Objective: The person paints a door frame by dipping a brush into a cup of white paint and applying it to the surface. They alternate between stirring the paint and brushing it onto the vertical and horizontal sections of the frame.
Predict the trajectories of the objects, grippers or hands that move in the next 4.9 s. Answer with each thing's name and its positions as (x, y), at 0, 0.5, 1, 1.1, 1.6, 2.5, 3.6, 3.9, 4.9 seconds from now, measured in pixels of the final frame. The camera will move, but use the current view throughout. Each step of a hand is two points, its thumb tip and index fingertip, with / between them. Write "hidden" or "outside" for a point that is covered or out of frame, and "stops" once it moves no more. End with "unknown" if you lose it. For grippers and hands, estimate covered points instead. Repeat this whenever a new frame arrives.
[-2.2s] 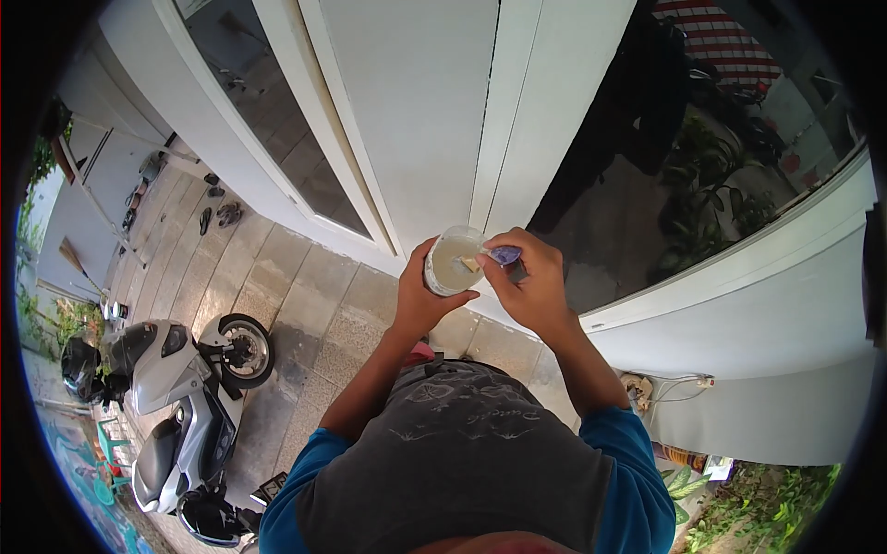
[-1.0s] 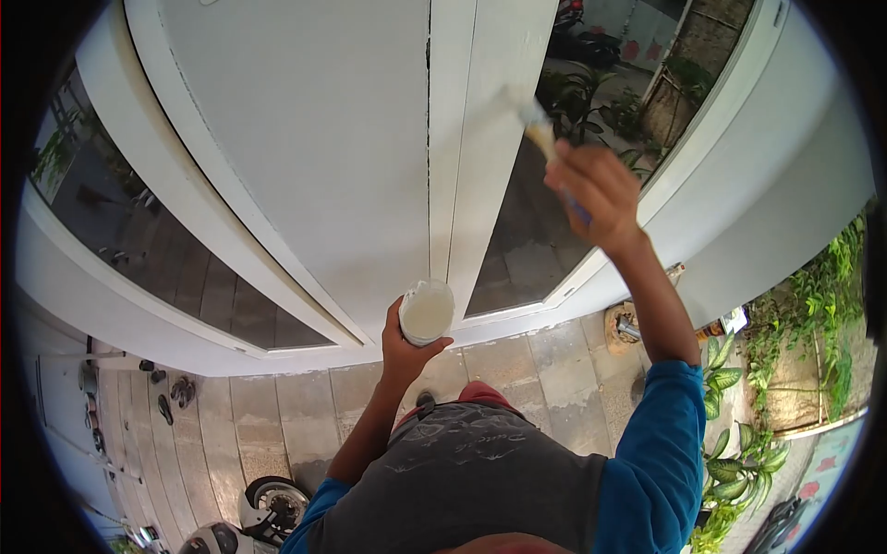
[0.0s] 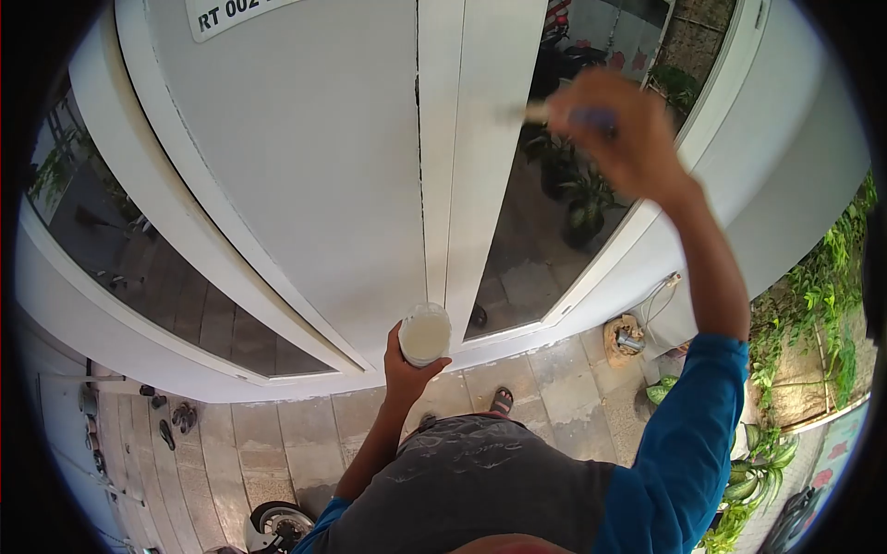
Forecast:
plastic cup of white paint: (423, 334) (420, 332) (416, 330) (416, 331) (420, 334) (416, 339) (411, 343) (415, 341) (397, 344)
paintbrush with purple-tipped handle: (554, 115) (524, 218) (560, 73) (531, 171) (580, 79) (516, 203) (540, 165) (517, 189) (521, 138)
right hand: (565, 130)/(562, 111) (542, 232)/(534, 223) (575, 121)/(562, 104) (544, 211)/(535, 200) (572, 124)/(566, 107) (532, 239)/(522, 227) (538, 185)/(536, 174) (533, 232)/(523, 221) (520, 149)/(512, 137)

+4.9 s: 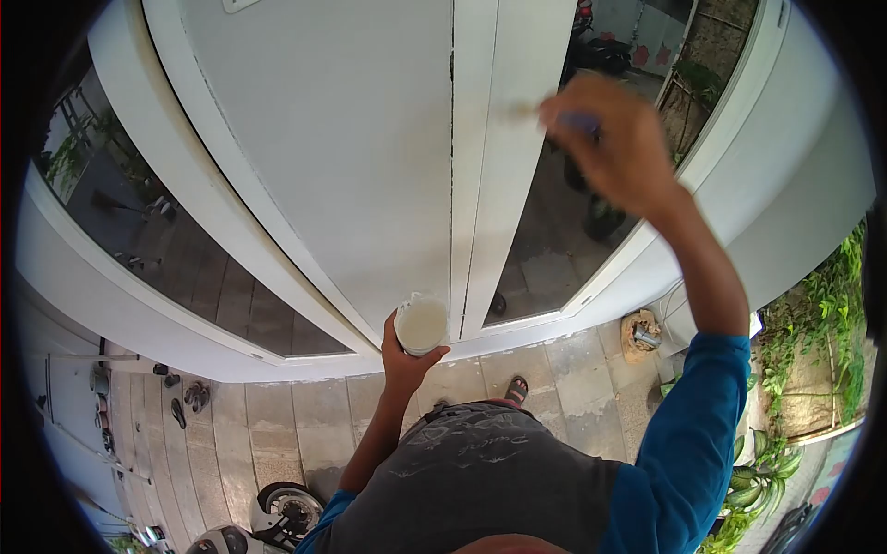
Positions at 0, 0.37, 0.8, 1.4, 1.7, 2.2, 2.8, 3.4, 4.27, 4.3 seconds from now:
paintbrush with purple-tipped handle: (557, 118) (530, 130) (547, 67) outside outside hidden (577, 26) hidden (552, 104) (551, 114)
right hand: (556, 128)/(549, 116) (551, 164)/(534, 159) outside outside outside unknown

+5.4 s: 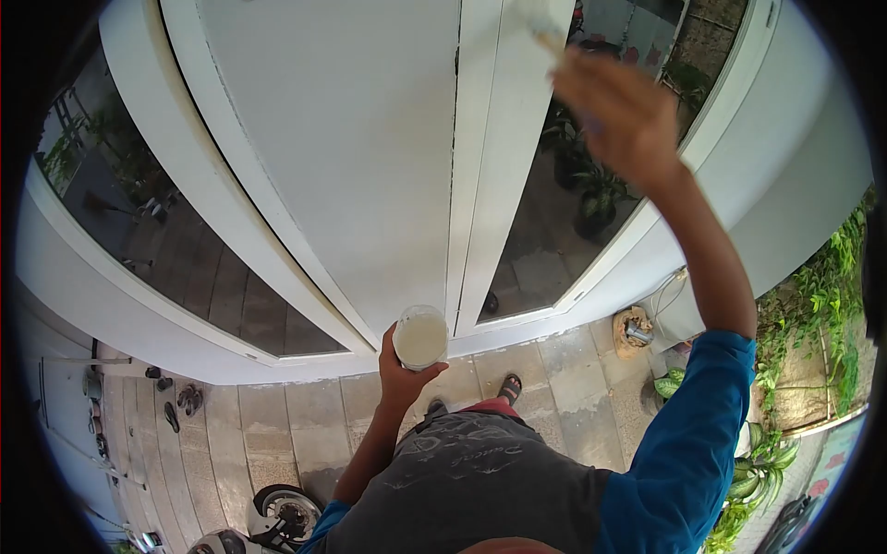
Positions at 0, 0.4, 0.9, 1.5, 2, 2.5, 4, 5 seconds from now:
plastic cup of white paint: (420, 338) (416, 341) (416, 342) (444, 337) (433, 335) (435, 331) (437, 329) (438, 324)
paintbrush with purple-tipped handle: (561, 60) (568, 111) (511, 258) (468, 332) (443, 331) (453, 309) (467, 323) (488, 307)
left hand: (446, 366)/(404, 321) (443, 369)/(400, 324) (444, 370)/(402, 324) (471, 368)/(430, 309) (467, 365)/(421, 308) (460, 360)/(416, 308) (462, 355)/(421, 311) (462, 348)/(420, 305)
right hand: (577, 99)/(565, 90) (573, 126)/(563, 116) (522, 265)/(517, 258) (472, 335)/(470, 328) (446, 339)/(442, 328) (457, 307)/(457, 298) (469, 322)/(471, 315) (511, 294)/(506, 294)

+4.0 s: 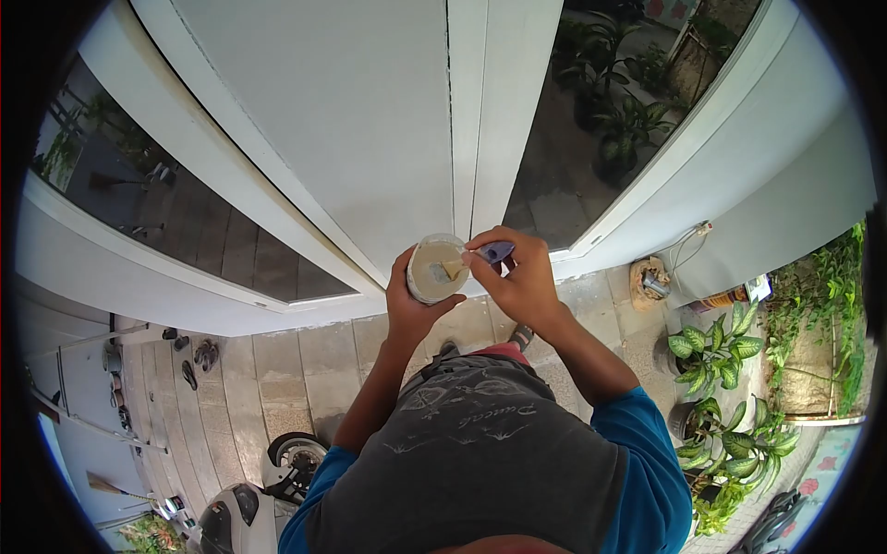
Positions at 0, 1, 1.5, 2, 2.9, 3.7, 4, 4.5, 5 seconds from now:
plastic cup of white paint: (437, 269) (439, 263) (437, 264) (436, 266) (441, 261) (444, 257) (445, 257) (454, 252) (480, 249)
paintbrush with purple-tipped handle: (464, 262) (492, 245) (557, 179) (575, 111) (570, 88) (573, 93) (533, 192) (550, 153) (600, 81)
right hand: (466, 260)/(469, 253) (516, 232)/(512, 232) (585, 181)/(583, 168) (577, 124)/(575, 111) (578, 134)/(566, 111) (583, 138)/(572, 116) (550, 205)/(532, 196) (566, 185)/(553, 171) (604, 116)/(603, 98)

